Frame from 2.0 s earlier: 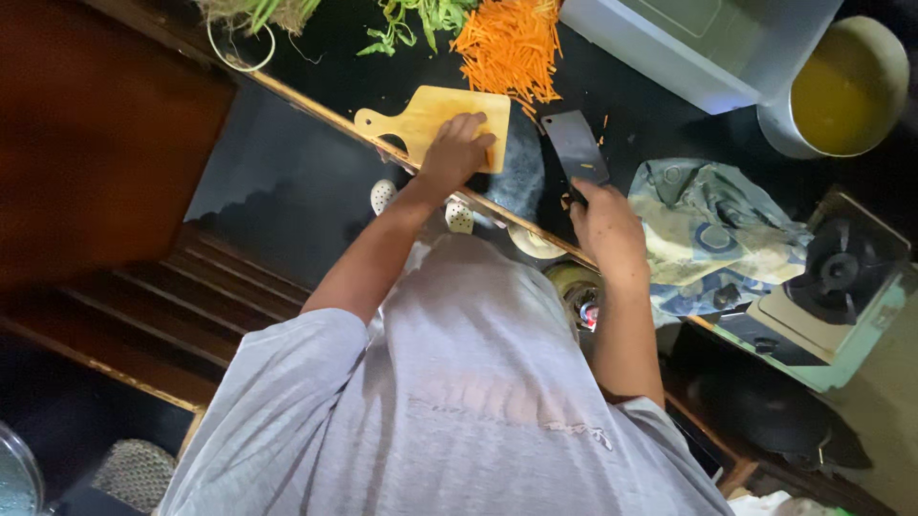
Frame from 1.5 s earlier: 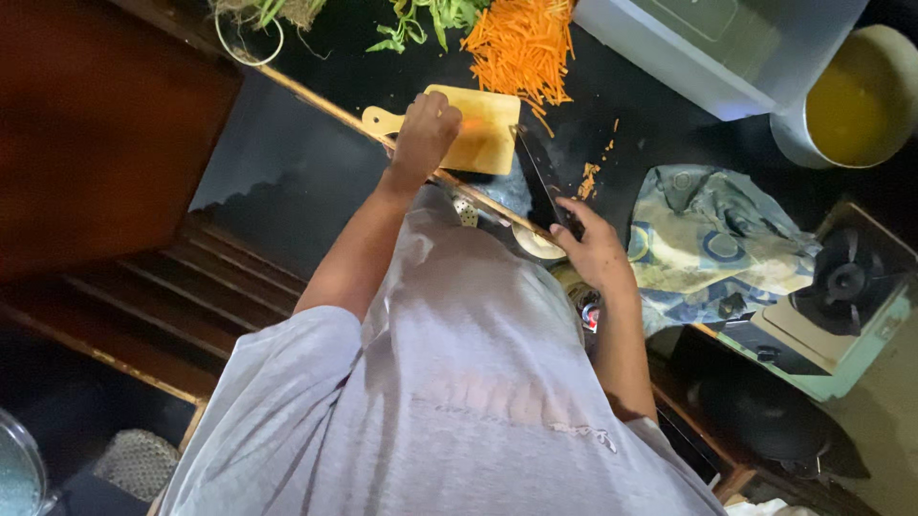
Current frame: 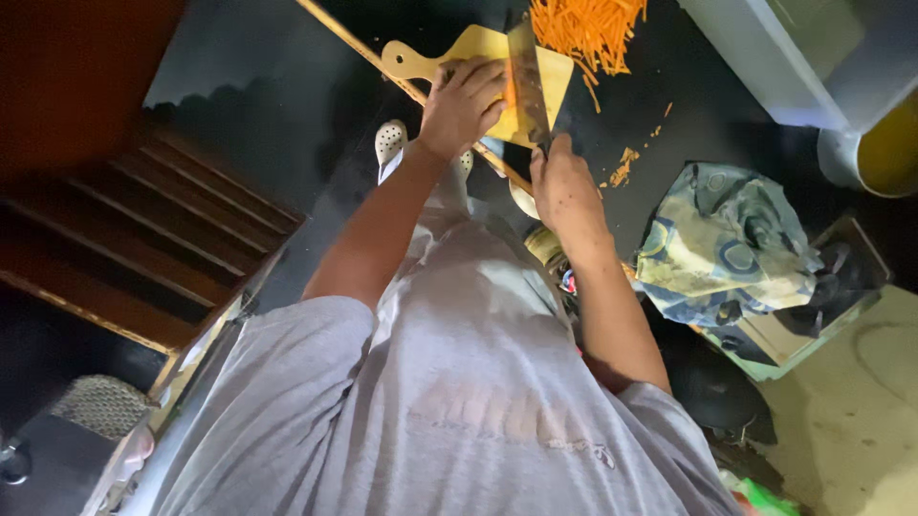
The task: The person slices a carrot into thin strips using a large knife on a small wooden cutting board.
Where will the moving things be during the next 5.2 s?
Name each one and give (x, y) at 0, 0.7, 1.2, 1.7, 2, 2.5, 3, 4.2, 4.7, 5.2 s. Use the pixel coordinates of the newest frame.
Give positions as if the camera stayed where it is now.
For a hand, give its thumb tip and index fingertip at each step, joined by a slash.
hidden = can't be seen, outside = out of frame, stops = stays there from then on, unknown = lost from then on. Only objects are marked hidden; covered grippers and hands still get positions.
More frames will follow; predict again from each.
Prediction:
large cleaver knife with black handle: (529, 92) (517, 105) (509, 93) (522, 93) (515, 94) (512, 102) (513, 88) (501, 99) (508, 81) (505, 83)
left hand: (503, 107)/(503, 79) (501, 108)/(504, 82) (496, 107)/(494, 80) (493, 109)/(502, 95) (505, 105)/(504, 87) (504, 105)/(504, 82) (497, 115)/(499, 100) (496, 105)/(500, 79) (497, 98)/(497, 77) (491, 97)/(489, 81)
right hand: (536, 152)/(554, 150) (512, 174)/(530, 173) (507, 150)/(527, 139) (524, 161)/(539, 156) (521, 162)/(537, 161) (512, 166)/(528, 162) (516, 156)/(533, 149) (503, 164)/(519, 160) (509, 142)/(526, 139) (507, 153)/(525, 143)

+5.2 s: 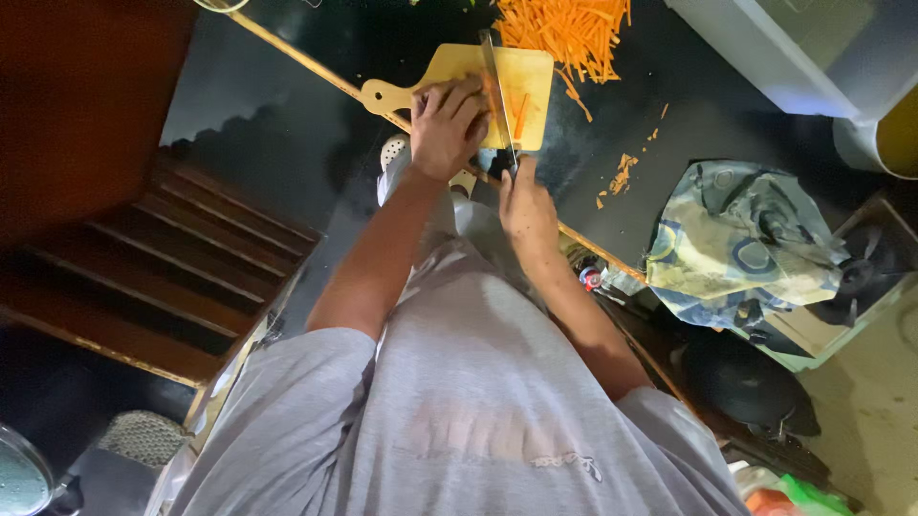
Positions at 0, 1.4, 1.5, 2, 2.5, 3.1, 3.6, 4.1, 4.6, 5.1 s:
large cleaver knife with black handle: (498, 103) (490, 101) (495, 105) (500, 86) (498, 94) (504, 117) (497, 114) (494, 113) (493, 111) (515, 91)
carrot piece: (486, 100) (484, 106) (489, 103) (492, 95) (491, 101) (495, 114) (490, 115) stops
left hand: (485, 118)/(482, 103) (485, 116)/(482, 90) (488, 110)/(484, 91) (491, 103)/(488, 89) (492, 113)/(486, 101) (490, 132)/(492, 119) (493, 124)/(488, 111) (490, 130)/(489, 113) (487, 131)/(483, 117) (483, 145)/(490, 113)
right hand: (505, 173)/(523, 161) (504, 166)/(521, 157) (504, 172)/(517, 170) (506, 157)/(522, 148) (513, 168)/(532, 159) (511, 184)/(529, 177) (505, 181)/(523, 177) (502, 183)/(516, 177) (499, 182)/(513, 170) (515, 155)/(530, 147)

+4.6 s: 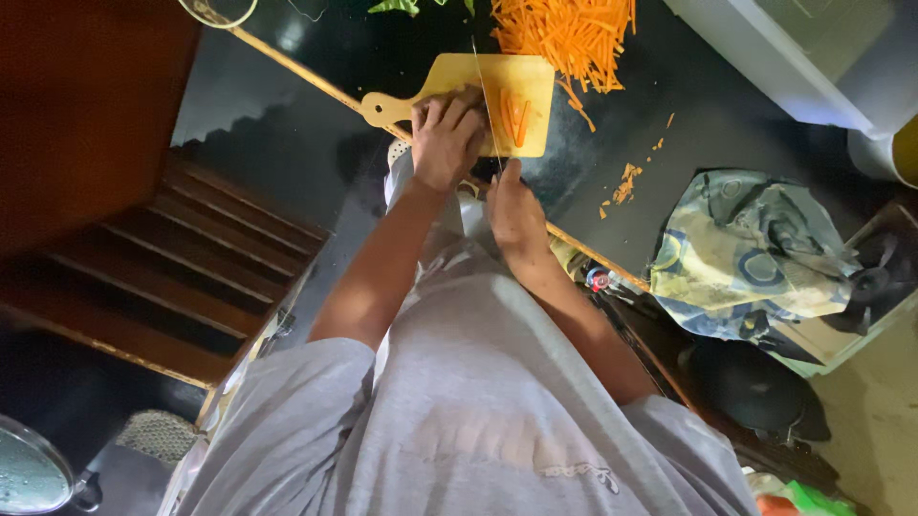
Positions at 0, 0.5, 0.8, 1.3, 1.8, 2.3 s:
large cleaver knife with black handle: (488, 110) (510, 90) (499, 95) (498, 99) (501, 103) (500, 96)
right hand: (493, 182)/(508, 170) (509, 155)/(525, 146) (509, 169)/(524, 154) (507, 171)/(523, 165) (507, 172)/(524, 167) (506, 168)/(524, 159)

